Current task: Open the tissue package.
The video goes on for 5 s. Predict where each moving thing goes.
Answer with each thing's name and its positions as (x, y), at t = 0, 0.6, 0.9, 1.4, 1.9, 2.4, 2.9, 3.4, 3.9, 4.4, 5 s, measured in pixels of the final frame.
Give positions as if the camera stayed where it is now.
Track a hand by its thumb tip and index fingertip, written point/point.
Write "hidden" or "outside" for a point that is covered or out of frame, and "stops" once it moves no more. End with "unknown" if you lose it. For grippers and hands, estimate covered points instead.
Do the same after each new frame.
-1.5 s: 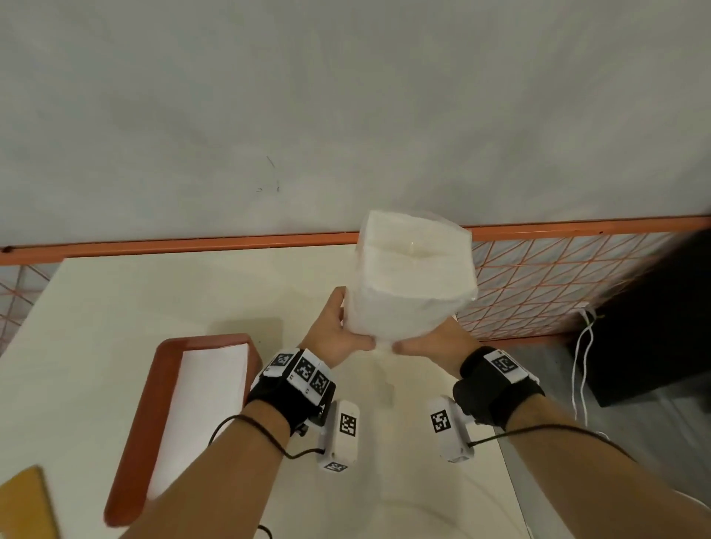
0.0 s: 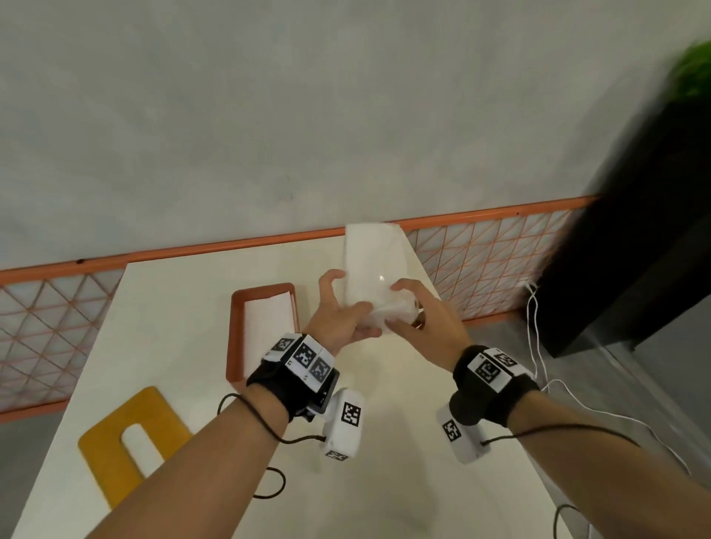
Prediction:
clear plastic tissue package: (375, 275) (379, 348) (373, 340) (370, 344) (373, 334) (377, 336) (378, 339) (376, 347) (375, 338) stops
stack of white tissues: (375, 275) (379, 348) (373, 340) (370, 344) (373, 334) (377, 336) (378, 339) (376, 347) (375, 338) (374, 331) (378, 332)
left hand: (374, 308)/(350, 274) (376, 318)/(357, 331) (369, 311)/(359, 306) (369, 314)/(363, 310) (367, 321)/(352, 301) (364, 319)/(370, 307) (369, 327)/(360, 300) (362, 332)/(382, 313) (372, 337)/(358, 308) (368, 340)/(352, 316) (364, 349)/(368, 350)
right hand: (389, 320)/(392, 289) (385, 319)/(386, 321) (379, 305)/(385, 284) (378, 306)/(372, 304) (397, 311)/(390, 300) (400, 312)/(407, 308) (398, 332)/(387, 325) (386, 313)/(384, 302) (390, 301)/(401, 296) (406, 345)/(380, 317) (396, 330)/(386, 293)

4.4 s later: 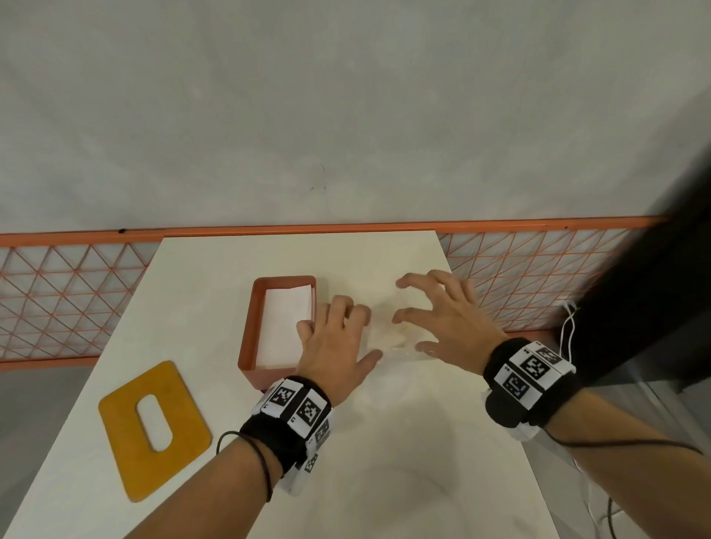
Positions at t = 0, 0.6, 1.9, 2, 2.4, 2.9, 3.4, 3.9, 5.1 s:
stack of white tissues: (389, 342) (393, 343) (392, 337) (392, 337) (392, 337) (388, 341) (387, 345) (389, 345) (401, 328)
left hand: (382, 350)/(368, 322) (376, 359)/(381, 361) (396, 374)/(359, 305) (393, 377)/(359, 308) (397, 358)/(369, 316) (395, 362)/(397, 318) (396, 368)/(393, 319) (396, 373)/(391, 322) (398, 353)/(391, 324)
right hand: (422, 360)/(398, 327) (413, 343)/(408, 302) (417, 345)/(421, 297) (416, 347)/(424, 299) (413, 354)/(413, 296) (409, 349)/(400, 330) (409, 348)/(402, 336) (413, 353)/(404, 343) (419, 321)/(407, 298)

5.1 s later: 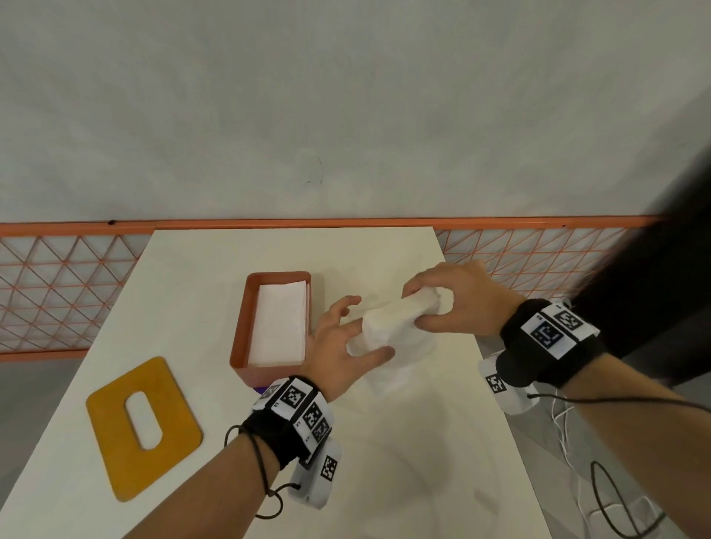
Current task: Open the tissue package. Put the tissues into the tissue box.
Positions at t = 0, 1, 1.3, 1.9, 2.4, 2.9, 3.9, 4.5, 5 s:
clear plastic tissue package: (389, 358) (386, 365) (386, 374) (382, 352) (405, 361) (362, 309) stops
stack of white tissues: (398, 328) (398, 307) (400, 293) (435, 214) (439, 249) (440, 278) (277, 271) (272, 309) (273, 317)
left hand: (394, 353)/(387, 323) (392, 346)/(386, 316) (393, 338)/(386, 308) (378, 337)/(375, 304) (392, 315)/(388, 301) (386, 275)/(376, 265) (250, 289)/(257, 257) (256, 319)/(263, 289) (255, 327)/(264, 297)
right hand: (416, 321)/(404, 297) (412, 325)/(409, 298) (407, 320)/(402, 292) (435, 240)/(431, 215) (443, 266)/(441, 240) (442, 289)/(452, 251) (293, 279)/(292, 236) (288, 308)/(295, 268) (285, 317)/(284, 292)

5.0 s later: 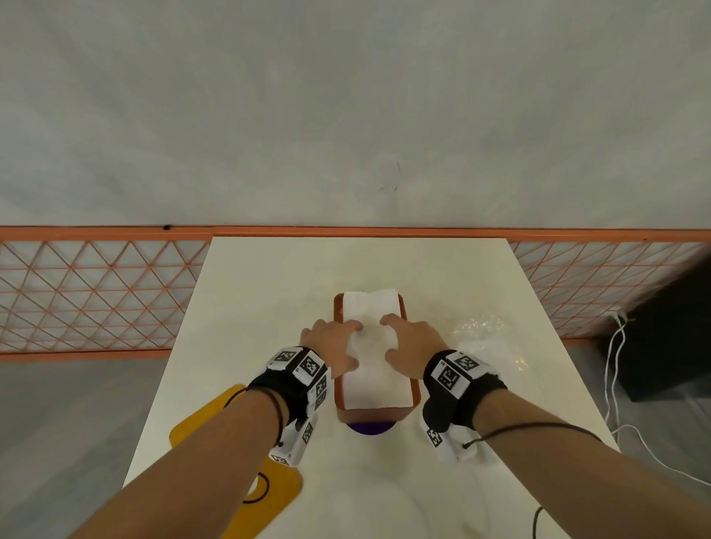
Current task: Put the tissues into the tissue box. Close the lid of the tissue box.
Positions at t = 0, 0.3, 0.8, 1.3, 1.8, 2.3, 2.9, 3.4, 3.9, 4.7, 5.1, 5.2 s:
yellow slotted lid: (242, 467) (242, 467) (242, 467) (242, 467) (242, 467) (242, 467) (230, 467) (230, 463) (313, 350) (374, 343) stops
left hand: (357, 360)/(359, 323) (359, 365)/(360, 330) (370, 377)/(354, 310) (374, 380)/(364, 315) (359, 402)/(363, 322) (314, 339)/(315, 322) (192, 499)/(184, 493) (192, 492)/(183, 464) (274, 375)/(265, 349) (343, 359)/(336, 341) stops
right hand: (390, 351)/(382, 319) (392, 353)/(381, 324) (392, 387)/(382, 318) (393, 402)/(380, 322) (386, 399)/(380, 321) (375, 321)/(366, 306) (277, 442)/(286, 426) (272, 449)/(275, 459) (356, 352)/(355, 327) (409, 352)/(410, 334) stops

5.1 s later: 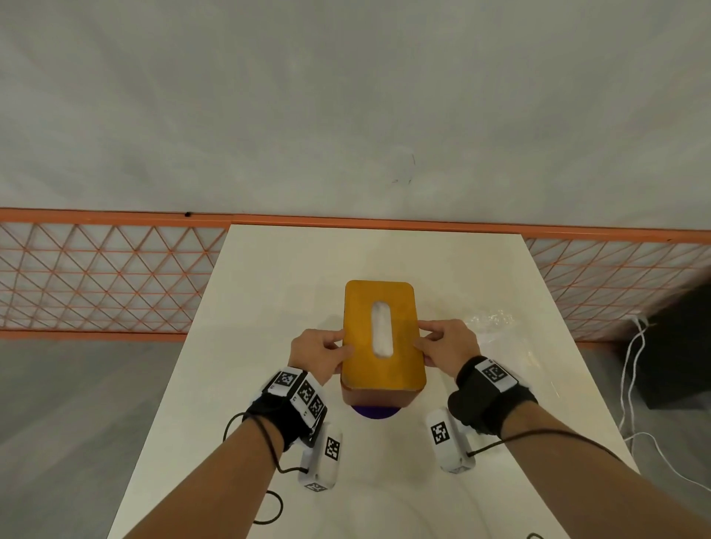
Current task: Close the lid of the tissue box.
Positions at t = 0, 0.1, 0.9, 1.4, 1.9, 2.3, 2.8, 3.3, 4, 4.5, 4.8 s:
left hand: (352, 345)/(344, 328) (352, 345)/(345, 328) (352, 365)/(336, 324) (346, 336)/(343, 317) (341, 333)/(342, 313) (341, 333)/(344, 317) (341, 335)/(339, 318) (342, 340)/(340, 321) (362, 365)/(340, 331) (362, 369)/(342, 329) (369, 382)/(347, 327)
right hand: (414, 339)/(418, 321) (414, 339)/(419, 320) (407, 369)/(414, 338) (406, 339)/(411, 317) (412, 323)/(416, 306) (414, 326)/(415, 310) (412, 330)/(414, 310) (410, 332)/(415, 312) (408, 355)/(409, 332) (403, 374)/(409, 334) (402, 376)/(408, 332)

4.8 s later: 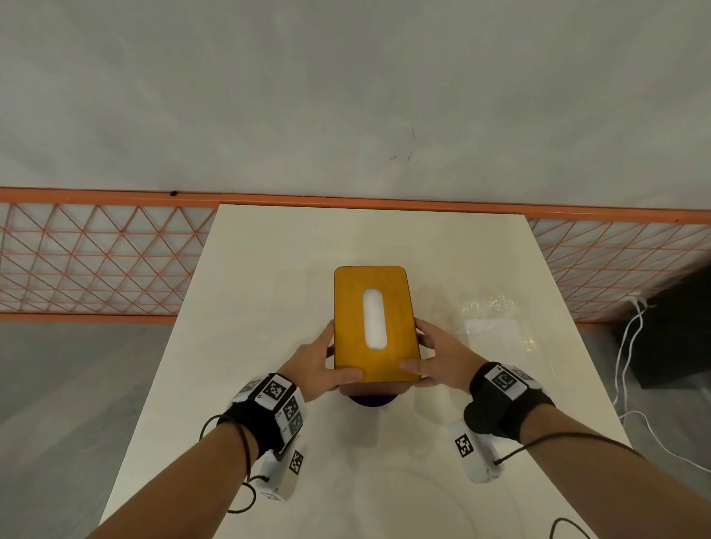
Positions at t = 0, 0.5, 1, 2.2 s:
left hand: (364, 372)/(341, 315) (374, 327)/(352, 277) (373, 325)/(353, 277) (345, 350)/(334, 320)
right hand: (399, 365)/(405, 319) (408, 269)/(406, 263) (399, 268)/(398, 268) (403, 330)/(409, 311)

